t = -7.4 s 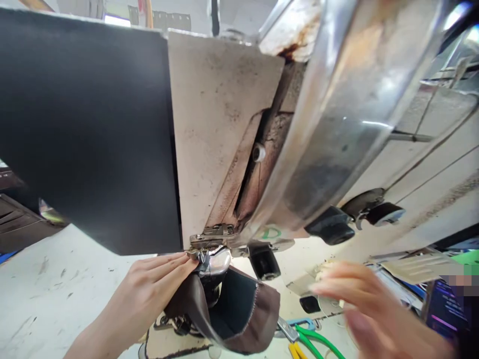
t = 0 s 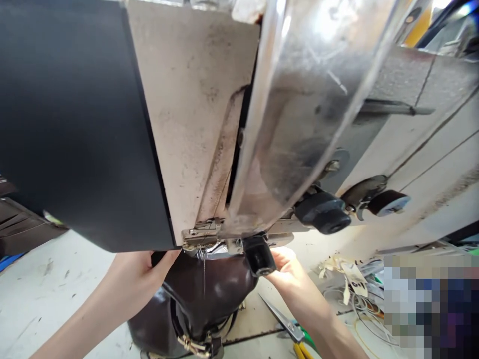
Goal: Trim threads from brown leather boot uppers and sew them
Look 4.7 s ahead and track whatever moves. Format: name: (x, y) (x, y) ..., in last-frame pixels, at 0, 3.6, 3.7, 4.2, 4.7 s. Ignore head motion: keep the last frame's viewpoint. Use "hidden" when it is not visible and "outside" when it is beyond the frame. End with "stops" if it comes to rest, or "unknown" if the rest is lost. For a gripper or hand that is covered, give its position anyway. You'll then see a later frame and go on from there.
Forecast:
brown leather boot upper with buckle: (196, 301) hidden hidden hidden (194, 284)

